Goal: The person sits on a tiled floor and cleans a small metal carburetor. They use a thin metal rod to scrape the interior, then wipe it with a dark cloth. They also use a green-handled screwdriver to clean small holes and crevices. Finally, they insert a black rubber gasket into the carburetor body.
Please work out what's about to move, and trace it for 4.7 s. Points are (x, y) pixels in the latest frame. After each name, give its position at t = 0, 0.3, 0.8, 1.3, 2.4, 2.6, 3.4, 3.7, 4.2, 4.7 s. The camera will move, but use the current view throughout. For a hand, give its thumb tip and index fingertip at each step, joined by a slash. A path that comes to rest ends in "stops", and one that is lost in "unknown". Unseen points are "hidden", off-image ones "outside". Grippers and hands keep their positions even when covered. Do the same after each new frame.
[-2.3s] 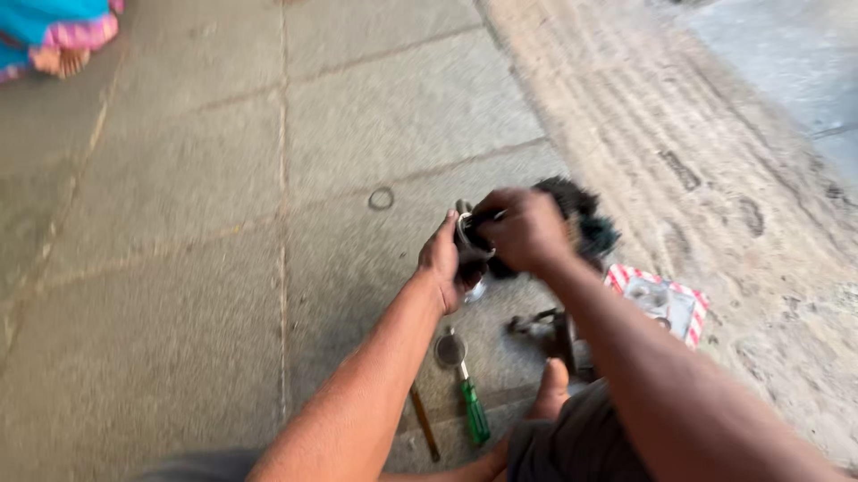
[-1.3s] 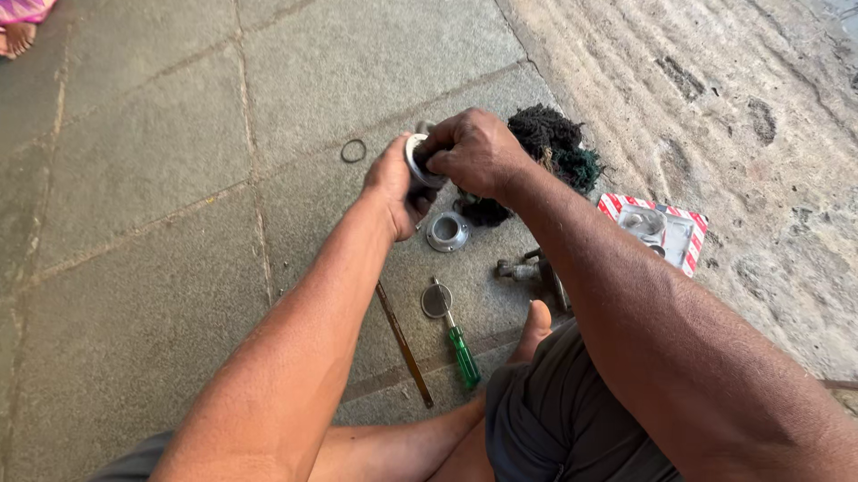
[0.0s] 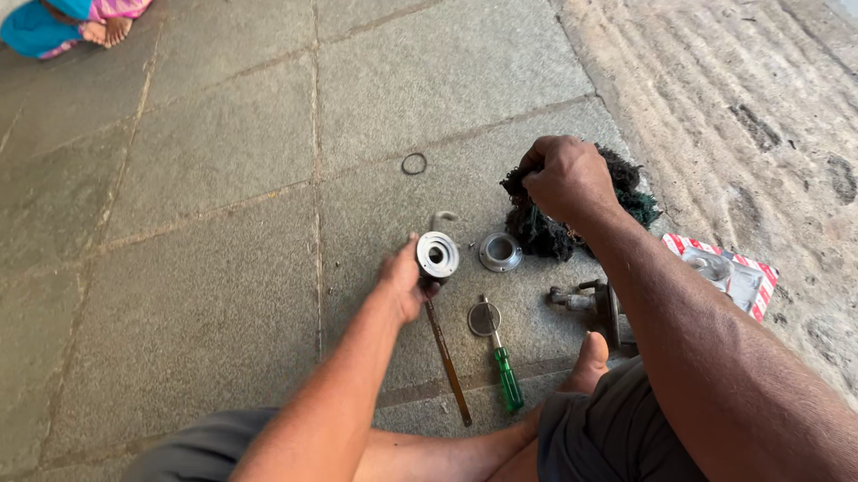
round metal carburetor body with curved pipe: (437, 256) (444, 269) (438, 271) (438, 271) (438, 271) (438, 271) (438, 271) (438, 271) (438, 271) (448, 277)
dark round mesh disc: (484, 319) (484, 319) (484, 319) (484, 323) (437, 268) (431, 271) (427, 282) (427, 282) (427, 282) hidden
left hand: (413, 236)/(435, 248) (417, 254)/(436, 261) (400, 275)/(395, 279) (417, 379)/(392, 339) (431, 397)/(401, 336) (422, 388)/(396, 345) (431, 385)/(410, 344) (428, 381)/(412, 345) (427, 300)/(410, 286) (463, 286)/(451, 261)
right hand: (534, 182)/(527, 170) (532, 187)/(526, 175) (557, 191)/(536, 159) (493, 323)/(488, 295) (459, 260)/(467, 239) (445, 290)/(445, 246) (467, 319)/(460, 247) (462, 322)/(466, 257) (464, 352)/(472, 338) (465, 357)/(469, 340)

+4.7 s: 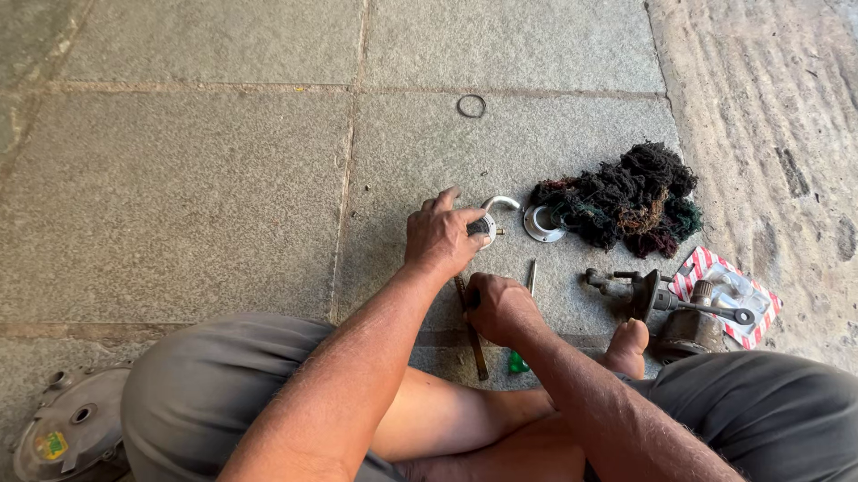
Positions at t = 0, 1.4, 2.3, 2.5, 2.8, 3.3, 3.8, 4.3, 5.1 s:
thin flat rusty metal rod: (472, 321) (496, 234) (489, 235) (484, 243) (489, 236) (483, 243) (478, 244) stops
left hand: (489, 242)/(481, 214) (471, 225)/(448, 215) (477, 236)/(464, 211) (476, 234)/(467, 214) (476, 235)/(466, 213) (475, 232)/(465, 210) (469, 236)/(464, 230) (470, 234)/(464, 220) (469, 238)/(463, 220)
right hand: (469, 311)/(475, 296) (496, 239)/(499, 227) (498, 243)/(490, 227) (496, 243)/(491, 224) (499, 237)/(493, 222) (497, 240)/(490, 223) (492, 247)/(478, 235) (490, 246)/(481, 229) (492, 251)/(478, 225)

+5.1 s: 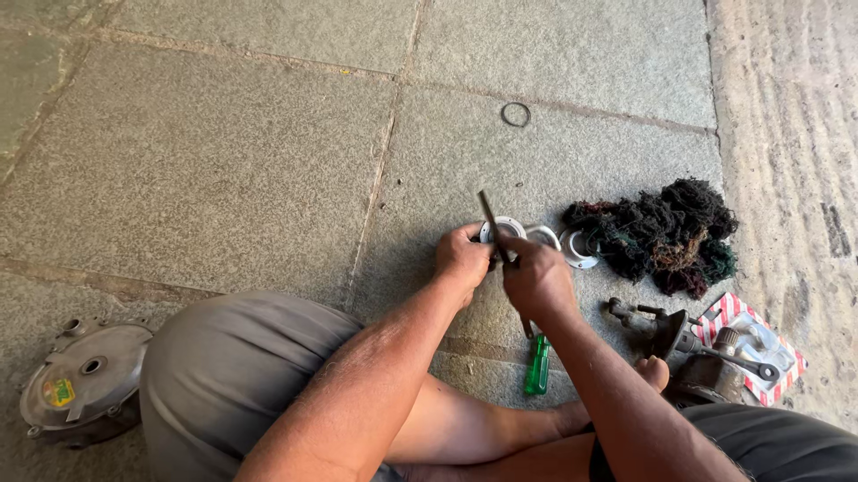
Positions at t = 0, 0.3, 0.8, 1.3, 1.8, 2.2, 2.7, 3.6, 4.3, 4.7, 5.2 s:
thin flat rusty metal rod: (507, 264) (507, 261) (511, 258) (514, 252) (528, 252) (516, 262) (512, 255) (520, 246) (514, 243) (539, 257) (527, 263)
left hand: (493, 249)/(489, 229) (495, 245)/(496, 230) (489, 243)/(489, 234) (487, 243)/(457, 215) (483, 235)/(461, 203) (495, 243)/(489, 226) (493, 242)/(496, 227) (495, 238)/(495, 226) (496, 241)/(497, 226) (497, 241)/(493, 224) (494, 243)/(489, 224)
right hand: (515, 265)/(505, 237) (514, 250)/(499, 229) (523, 256)/(499, 229) (521, 249)/(499, 232) (525, 260)/(515, 235) (519, 262)/(509, 230) (526, 248)/(499, 220) (527, 248)/(503, 221) (518, 244)/(511, 211) (534, 244)/(537, 226) (520, 246)/(506, 214)

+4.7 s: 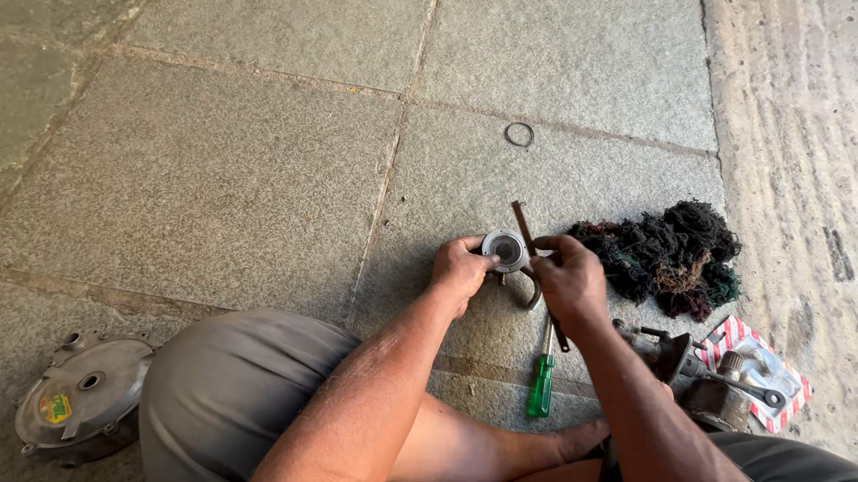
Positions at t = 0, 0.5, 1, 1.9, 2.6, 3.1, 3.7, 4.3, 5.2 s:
round metal carburetor body with curved pipe: (504, 250) (501, 251) (502, 252) (496, 252) (503, 249) (502, 250) (483, 254) (487, 255) (490, 256)
thin flat rusty metal rod: (540, 276) (528, 282) (521, 291) (524, 274) (515, 286) (510, 290) (577, 285) (557, 331) (536, 312)
left hand: (499, 259)/(495, 242) (495, 261)/(490, 242) (491, 258)/(492, 241) (499, 272)/(483, 243) (495, 268)/(490, 255) (490, 272)/(485, 259) (477, 280)/(450, 251) (492, 267)/(481, 234) (500, 279)/(485, 235)
right hand: (535, 263)/(538, 246) (522, 265)/(508, 233) (518, 278)/(511, 243) (519, 262)/(503, 239) (516, 273)/(496, 245) (509, 284)/(495, 254) (580, 270)/(574, 246) (542, 328)/(538, 303) (544, 347)/(534, 314)

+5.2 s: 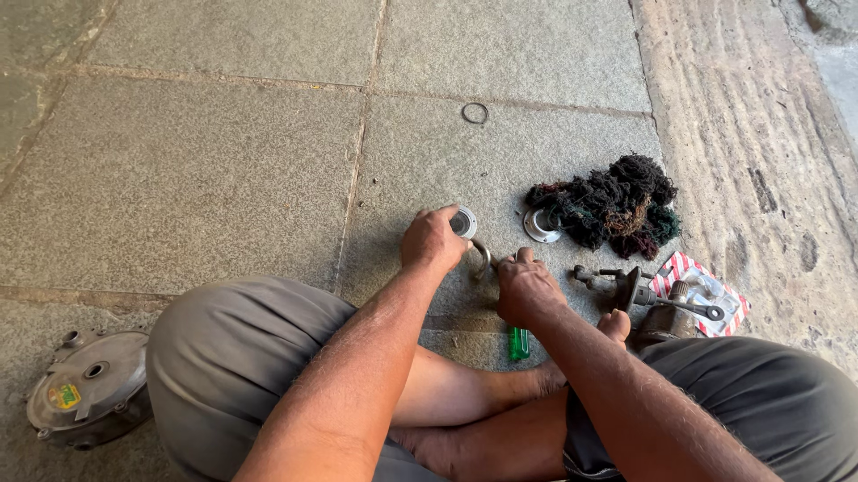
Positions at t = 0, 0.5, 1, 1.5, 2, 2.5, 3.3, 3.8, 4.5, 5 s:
round metal carburetor body with curved pipe: (460, 224) (464, 224) (442, 220) (456, 225) stops
thin flat rusty metal rod: (507, 270) (496, 263) (518, 292) (517, 291) (518, 289) (519, 289) (537, 299) stops
flanged silver metal cap: (543, 224) (543, 224) (543, 224) (543, 224) (543, 224) (543, 224) (534, 213) (483, 225) (482, 203) (507, 207)
left hand: (471, 244)/(454, 206) (458, 240)/(460, 201) (464, 231)/(415, 203) (457, 248)/(432, 204) (464, 190)/(428, 123) (444, 219)/(418, 177) (453, 188)/(435, 181) (462, 180)/(485, 216) (433, 163)/(507, 203) (424, 158)/(439, 176)
right hand: (518, 302)/(507, 276) (502, 308)/(507, 280) (518, 299)/(510, 277) (511, 304)/(508, 279) (517, 297)/(507, 273) (514, 300)/(507, 268) (547, 211)/(537, 211) (486, 238)/(491, 226) (470, 215)/(489, 183) (494, 216)/(537, 171)

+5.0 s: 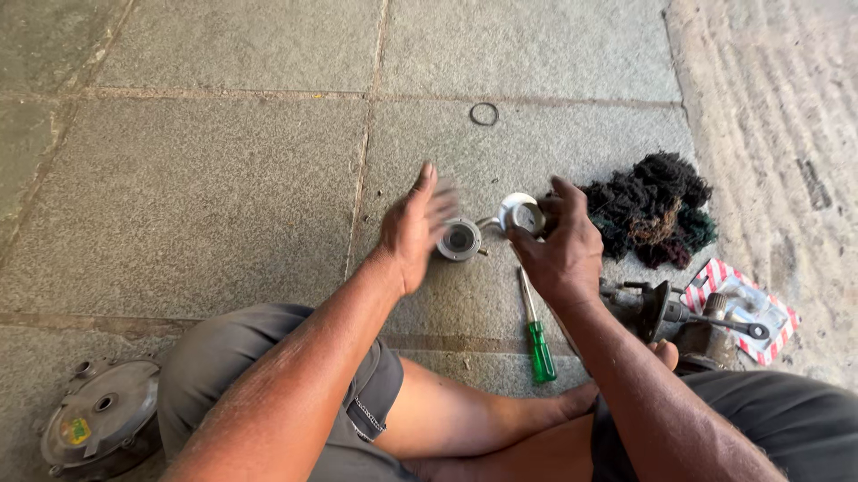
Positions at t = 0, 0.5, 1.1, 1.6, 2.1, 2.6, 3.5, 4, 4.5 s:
flanged silver metal cap: (521, 217) (478, 236) (467, 237) (468, 238) (466, 241) (458, 244) stops
left hand: (428, 170)/(447, 185) (430, 234)/(432, 236) (437, 239)/(441, 236) (439, 237)/(442, 236) (439, 232)/(440, 235) (436, 238)/(441, 230) (437, 241)/(443, 234) (437, 241)/(441, 233) (417, 212)/(416, 213)
right hand: (507, 228)/(553, 177) (472, 254)/(493, 185) (458, 254)/(476, 190) (459, 253)/(474, 191) (523, 245)/(525, 238) (477, 269)/(486, 227) (464, 274)/(477, 237) (466, 270)/(480, 234) (587, 234)/(593, 229)

